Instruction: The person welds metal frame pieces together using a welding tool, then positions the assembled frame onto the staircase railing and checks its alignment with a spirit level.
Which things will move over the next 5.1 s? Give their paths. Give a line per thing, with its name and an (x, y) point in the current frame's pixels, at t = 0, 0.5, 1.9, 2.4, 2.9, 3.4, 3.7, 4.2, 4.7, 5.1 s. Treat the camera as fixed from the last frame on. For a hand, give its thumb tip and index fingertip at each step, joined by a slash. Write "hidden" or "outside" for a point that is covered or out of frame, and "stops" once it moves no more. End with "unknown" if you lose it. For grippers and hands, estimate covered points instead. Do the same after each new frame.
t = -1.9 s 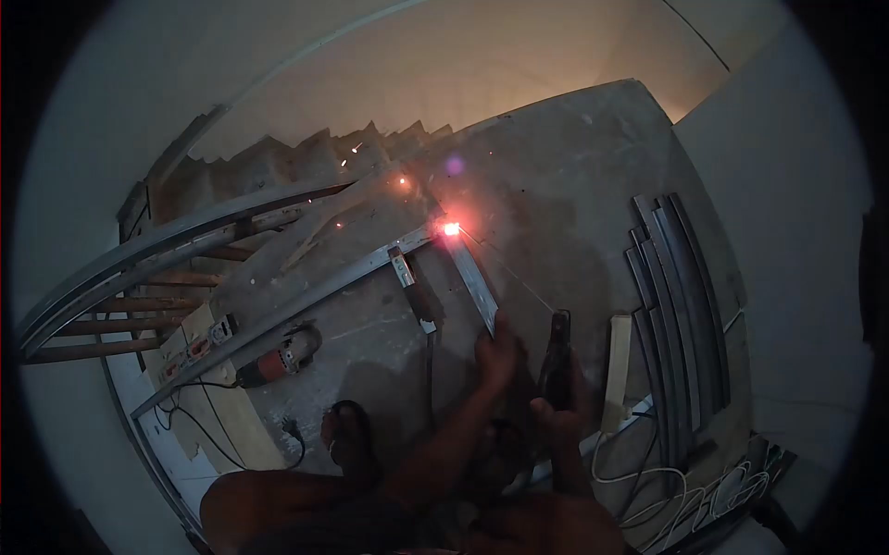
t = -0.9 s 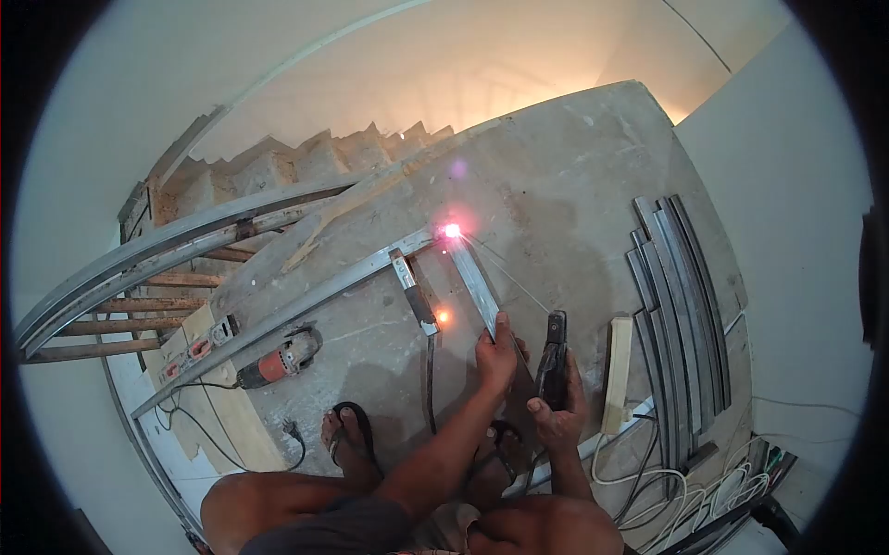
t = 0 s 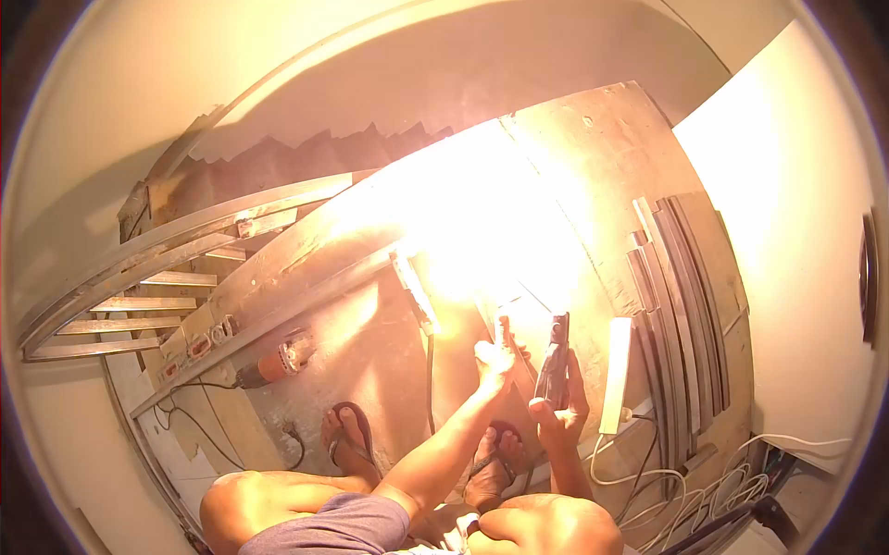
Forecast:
black welding electrode holder: (556, 361) (554, 359) (622, 380) (646, 489) (632, 491) stops
welded square-tube metal frame: (285, 311) (286, 311) (274, 329) (271, 328) (277, 348) (282, 341) (280, 333) (280, 329) (273, 331) (272, 333)
left hand: (503, 315)/(512, 335) (501, 314)/(511, 336) (516, 318)/(511, 331) (527, 342)/(502, 332) (520, 372)/(499, 358) (255, 339)/(244, 322) (261, 332)/(250, 321) stops
right hand: (532, 404)/(568, 353) (531, 404)/(566, 351) (616, 402)/(623, 392) (639, 488)/(628, 494) (558, 445)/(578, 434) (536, 438)/(559, 429) stops

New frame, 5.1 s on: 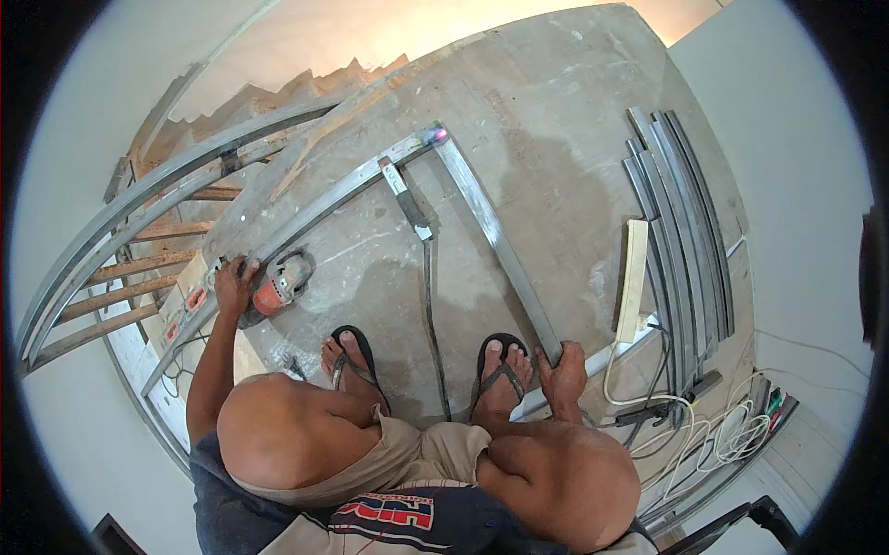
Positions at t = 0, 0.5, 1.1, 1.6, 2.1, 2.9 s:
welded square-tube metal frame: (261, 255) (261, 252) (257, 258) (250, 258) (257, 254) (125, 248)
metal welding ground clamp: (406, 198) (406, 198) (410, 196) (420, 188) (442, 231) (431, 196)
left hand: (255, 266)/(243, 259) (256, 264)/(243, 260) (261, 269)/(245, 259) (261, 270)/(242, 260) (261, 269)/(244, 256) (175, 274)/(154, 255)
right hand: (538, 353)/(562, 347) (537, 350)/(562, 348) (390, 219)/(423, 201) (393, 211)/(424, 204) (420, 269)/(452, 241) (537, 297)/(596, 298)

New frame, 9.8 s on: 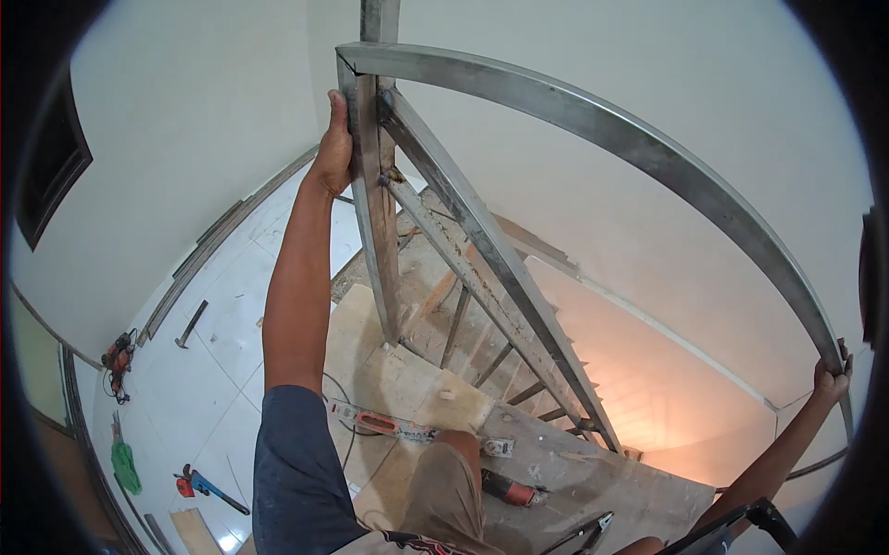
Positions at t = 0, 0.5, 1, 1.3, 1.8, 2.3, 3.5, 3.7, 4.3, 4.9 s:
welded square-tube metal frame: (722, 205) (730, 218) (739, 218) (762, 248) hidden hidden (709, 98) (791, 210) (796, 315) (768, 287)
spirit level with orange grips: (414, 432) (414, 432) (414, 432) (414, 432) (414, 432) (414, 432) (435, 435) (503, 447) hidden hidden
left hand: (334, 91)/(382, 104) (330, 90)/(375, 102) (321, 88)/(357, 87) (326, 88)/(353, 91) unknown

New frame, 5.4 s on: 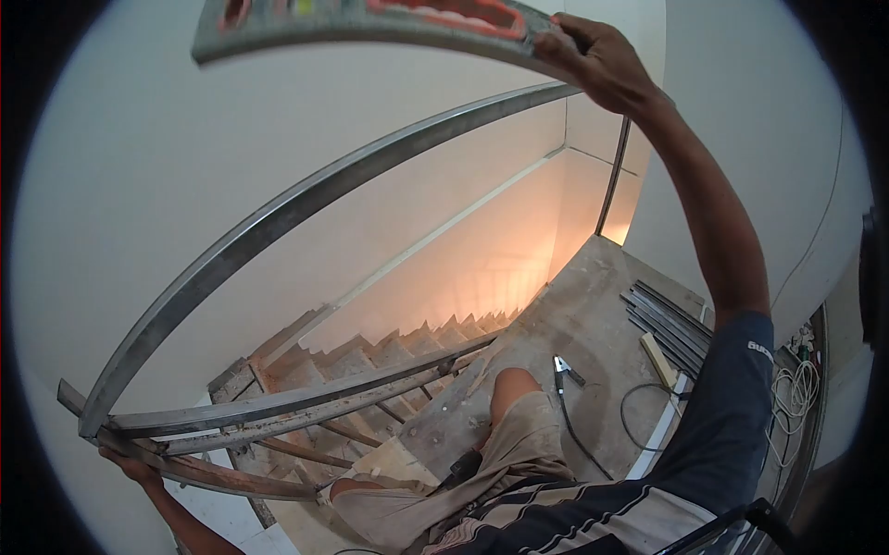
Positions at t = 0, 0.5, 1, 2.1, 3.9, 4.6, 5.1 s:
welded square-tube metal frame: (410, 140) (424, 134) (433, 134) (422, 139) (250, 236) (355, 161) (319, 177)
spirit level with orange grips: (500, 31) (459, 74) (462, 91) (460, 92) (125, 291) stops
left hand: (101, 451)/(104, 425) (100, 452)/(103, 425) (100, 452)/(101, 425) (112, 444)/(98, 428) (141, 435)/(123, 418) (112, 423)/(112, 416) (109, 422)/(108, 416)
right hand: (529, 62)/(547, 50) (448, 95)/(476, 59) (451, 115)/(475, 75) (452, 98)/(475, 57) (353, 116)/(397, 96) (434, 101)/(406, 123) (432, 95)/(408, 114)

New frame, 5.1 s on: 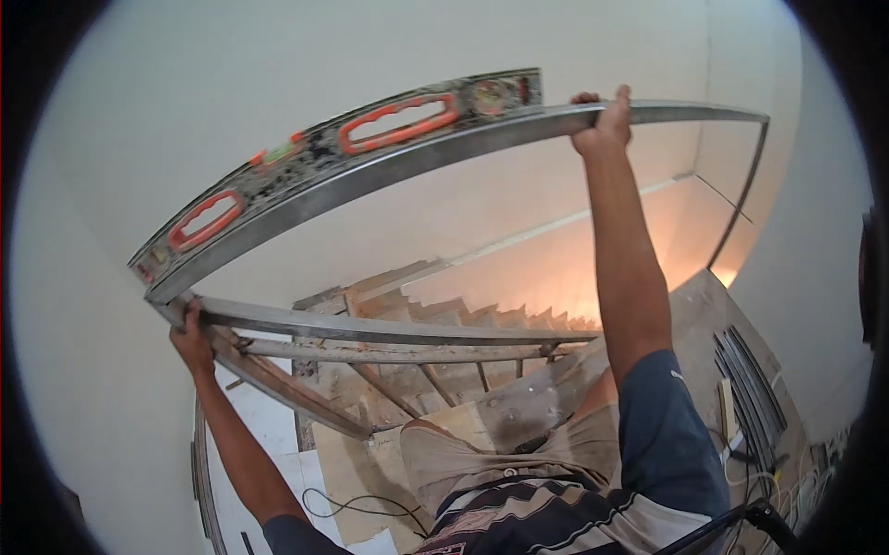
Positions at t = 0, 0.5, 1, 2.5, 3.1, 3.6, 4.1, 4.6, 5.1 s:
welded square-tube metal frame: (535, 126) (484, 138) (481, 135) (477, 138) (452, 149) (445, 151) (458, 146) (487, 142) (485, 145)
right hand: (627, 90)/(601, 99) (629, 89)/(598, 95) (631, 88)/(602, 91) (637, 96)/(596, 96) (636, 97)/(601, 96) (633, 98)/(604, 95) (636, 106)/(597, 102) (518, 180)/(495, 191) (330, 292)/(339, 285)

